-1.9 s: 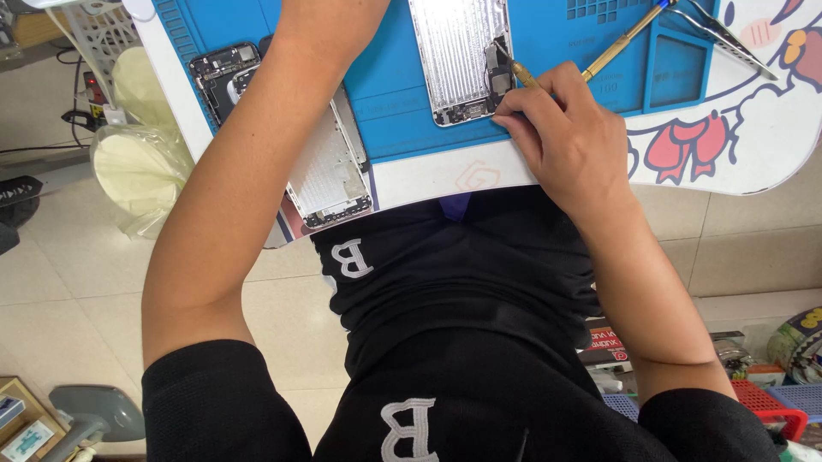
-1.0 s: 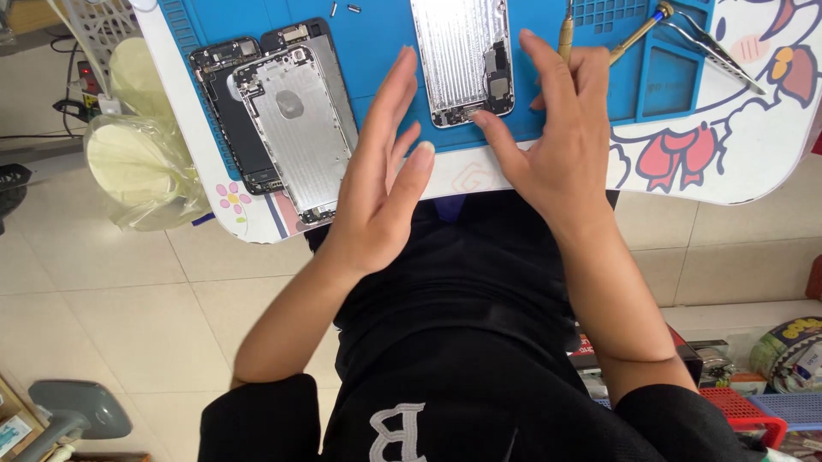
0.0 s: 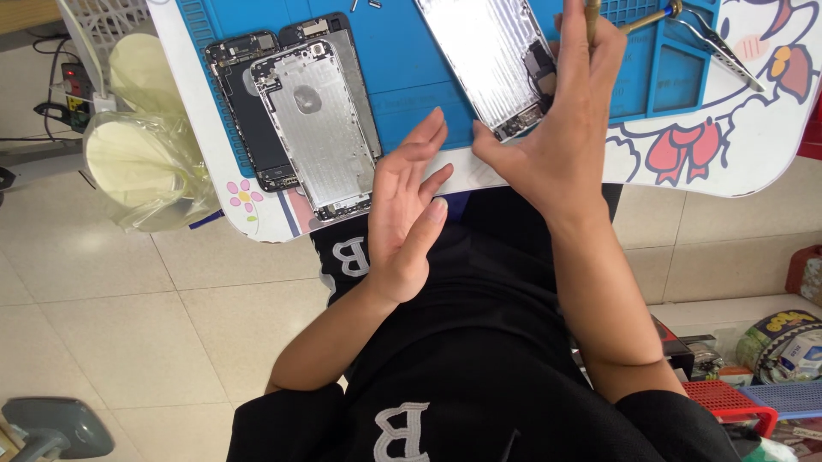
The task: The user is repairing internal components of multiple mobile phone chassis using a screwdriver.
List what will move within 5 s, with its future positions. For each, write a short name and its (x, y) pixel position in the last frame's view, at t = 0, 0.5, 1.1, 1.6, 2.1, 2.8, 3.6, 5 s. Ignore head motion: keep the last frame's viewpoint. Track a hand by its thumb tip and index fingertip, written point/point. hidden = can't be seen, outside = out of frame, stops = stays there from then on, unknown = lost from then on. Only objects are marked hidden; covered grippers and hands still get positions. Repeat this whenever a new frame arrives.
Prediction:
silver phone chassis with black speaker module: (488, 51) (519, 131) (522, 189) (518, 190) (512, 197) (526, 186) (549, 210) (576, 225)
gold precision screwdriver: (592, 19) (662, 103) (675, 187) (667, 195) (659, 202) (737, 208) (514, 246) (515, 255)
left hand: (439, 202)/(423, 149) (438, 145)/(401, 62) (452, 152)/(448, 96) (449, 154)/(452, 105) (433, 162)/(436, 111) (442, 151)/(453, 96) (475, 233)/(465, 174) (474, 269)/(471, 178)
right hand: (484, 128)/(576, 8) (530, 217)/(640, 75) (532, 278)/(647, 141) (531, 279)/(639, 151) (527, 283)/(630, 157) (644, 231)/(666, 175) (509, 243)/(516, 220) (534, 263)/(525, 230)

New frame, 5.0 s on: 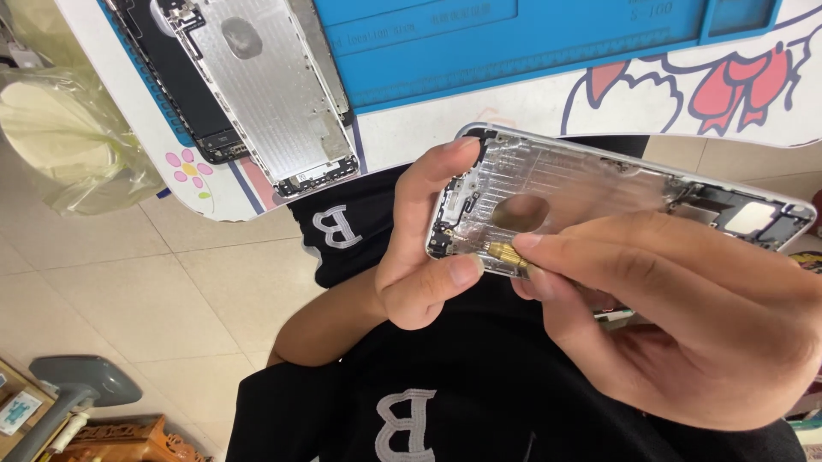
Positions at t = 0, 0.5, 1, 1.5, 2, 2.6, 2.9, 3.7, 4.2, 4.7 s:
silver phone chassis with black speaker module: (604, 212) (604, 214) (597, 215) (577, 201) (582, 185) (588, 197) (594, 210) (591, 207) (588, 205) (561, 136)
gold precision screwdriver: (520, 261) (513, 261) (516, 260) (587, 232) (601, 266) (566, 280) (563, 291) (558, 288) (557, 287) (603, 226)
left hand: (471, 263)/(465, 146) (467, 277)/(453, 165) (472, 269)/(466, 158) (472, 223)/(494, 93) (467, 225)/(461, 97) (490, 261)/(435, 181) (494, 275)/(437, 195) (494, 275)/(433, 198) (495, 273)/(435, 199) (469, 190)/(429, 70)
right hand: (546, 268)/(535, 229) (544, 273)/(523, 231) (539, 264)/(530, 228) (592, 256)/(579, 242) (584, 261)/(574, 225) (545, 274)/(526, 224) (546, 287)/(528, 239) (534, 286)/(525, 240) (536, 282)/(526, 242) (597, 213)/(594, 195)

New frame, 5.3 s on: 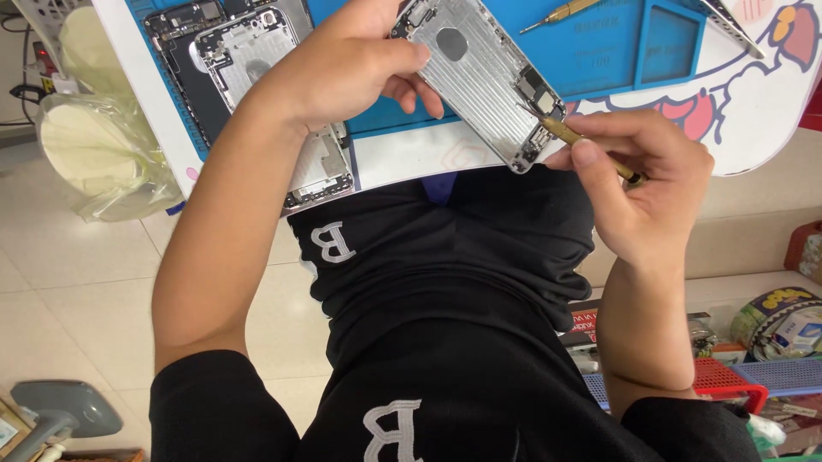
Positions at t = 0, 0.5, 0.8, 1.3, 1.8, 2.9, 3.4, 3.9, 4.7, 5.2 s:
gold precision screwdriver: (578, 142) (576, 142) (570, 149) (592, 221) (583, 222) (574, 249) (570, 250) (566, 253) (562, 255) (543, 264)
left hand: (425, 54)/outside (424, 36)/outside (465, 134)/(458, 88) (510, 239)/(491, 203) (509, 239)/(481, 210) (490, 282)/(473, 247) (487, 282)/(470, 247) (478, 286)/(464, 254) (475, 292)/(464, 257) (457, 298)/(454, 266)
right hand: (585, 142)/(582, 131) (573, 136)/(569, 122) (563, 142)/(563, 129) (594, 224)/(589, 214) (589, 223)/(577, 220) (577, 256)/(564, 250) (576, 256)/(564, 252) (568, 260)/(558, 254) (563, 264)/(550, 255) (546, 272)/(536, 263)

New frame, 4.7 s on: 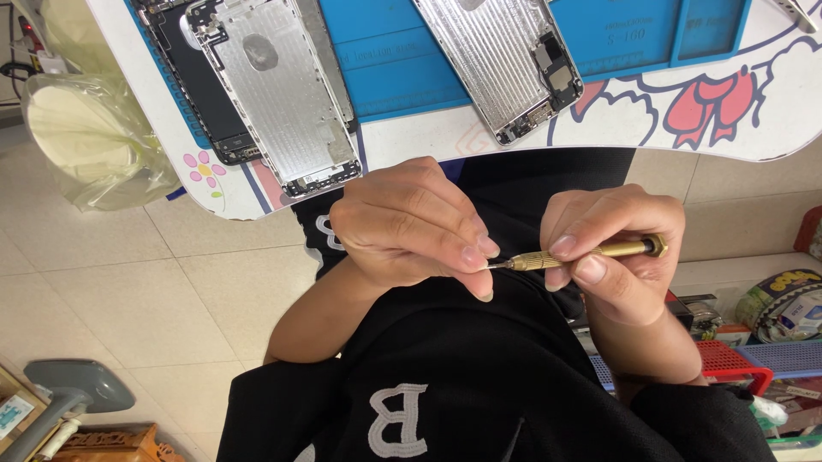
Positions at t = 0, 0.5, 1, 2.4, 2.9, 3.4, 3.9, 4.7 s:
silver phone chassis with black speaker module: (496, 36) (496, 36) (496, 36) (489, 31) (466, 45) (562, 200) (589, 227) (564, 245)
gold precision screwdriver: (581, 255) (558, 264) (551, 263) (566, 54) (591, 49) (669, 33) (663, 55) (660, 76)
left hand: (485, 298)/(473, 260) (465, 303)/(462, 268) (465, 306)/(463, 260) (454, 107)/(415, 27) (448, 97)/(438, 53) (486, 236)/(499, 183) (492, 197)/(484, 106) (504, 178)/(519, 141)
right hand: (581, 265)/(567, 254) (562, 273)/(551, 262) (557, 273)/(546, 261) (569, 68)/(573, 37) (593, 89)/(579, 75) (604, 113)/(634, 82) (607, 114)/(633, 80) (598, 141)/(634, 108)

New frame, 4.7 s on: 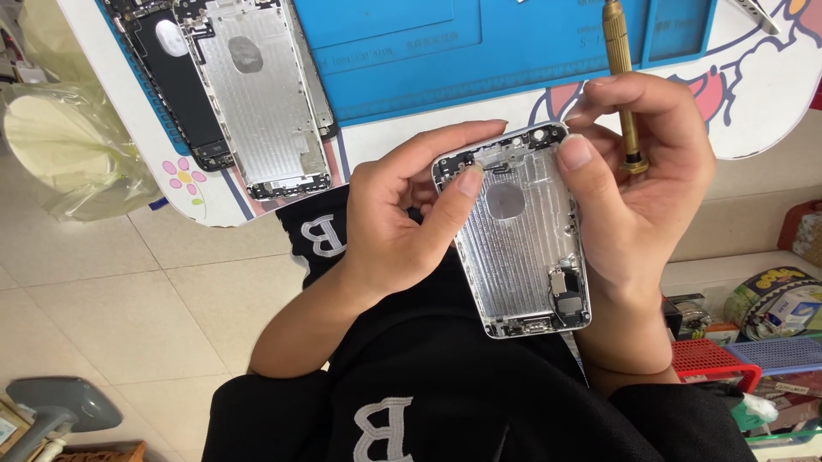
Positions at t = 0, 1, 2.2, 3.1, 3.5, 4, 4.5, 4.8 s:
silver phone chassis with black speaker module: (516, 234) (516, 237) (447, 341) (434, 332) (435, 333) (440, 336) (444, 324) (446, 289)
gold precision screwdriver: (622, 74) (630, 86) (589, 360) (559, 353) (545, 348) (503, 346) (486, 341) (490, 300)
left hand: (476, 175)/(490, 139) (480, 172)/(493, 147) (489, 290)/(520, 183) (489, 295)/(521, 191) (489, 294)/(521, 193) (491, 294)/(529, 249) (482, 310)/(514, 257) (481, 291)/(483, 222)
right hand: (566, 138)/(599, 106) (574, 153)/(608, 123) (614, 413)/(575, 339) (562, 408)/(546, 331) (536, 401)/(528, 331) (465, 376)/(487, 337) (453, 345)/(461, 334) (463, 311)/(467, 291)

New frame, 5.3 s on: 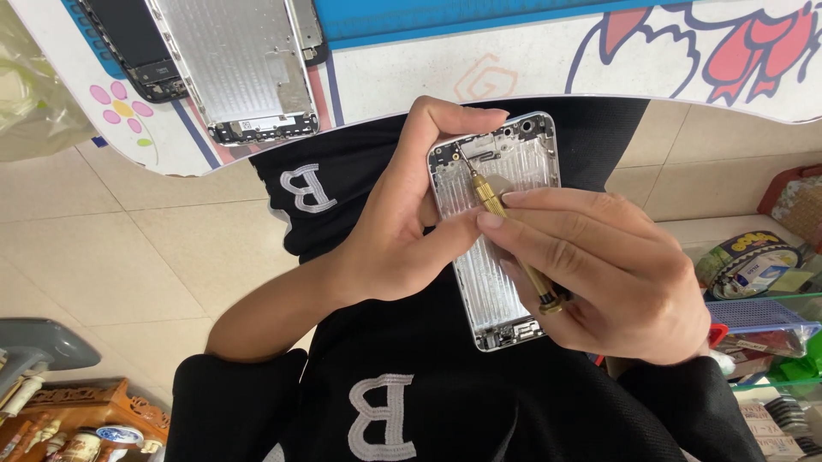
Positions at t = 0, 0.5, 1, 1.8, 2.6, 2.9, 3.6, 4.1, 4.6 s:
silver phone chassis with black speaker module: (506, 231) (528, 196) (539, 187) (564, 171) (569, 155) (565, 158) (555, 171) (559, 224) (580, 195)
gold precision screwdriver: (505, 228) (506, 195) (540, 188) (537, 184) (514, 179) (517, 187) (691, 172) (660, 193) (531, 266)
left hand: (483, 212)/(484, 133) (469, 207)/(470, 107) (428, 207)/(464, 116) (436, 218)/(455, 104) (415, 206)/(428, 99) (461, 206)/(429, 89) (499, 232)/(436, 100) (505, 294)/(477, 96) (517, 283)/(421, 149)
right hand: (511, 261)/(491, 216) (518, 218)/(503, 186) (542, 195)/(570, 185) (540, 192)/(559, 165) (527, 201)/(530, 165) (532, 201)/(533, 173) (718, 207)/(697, 170) (679, 177)/(666, 174) (528, 285)/(550, 238)

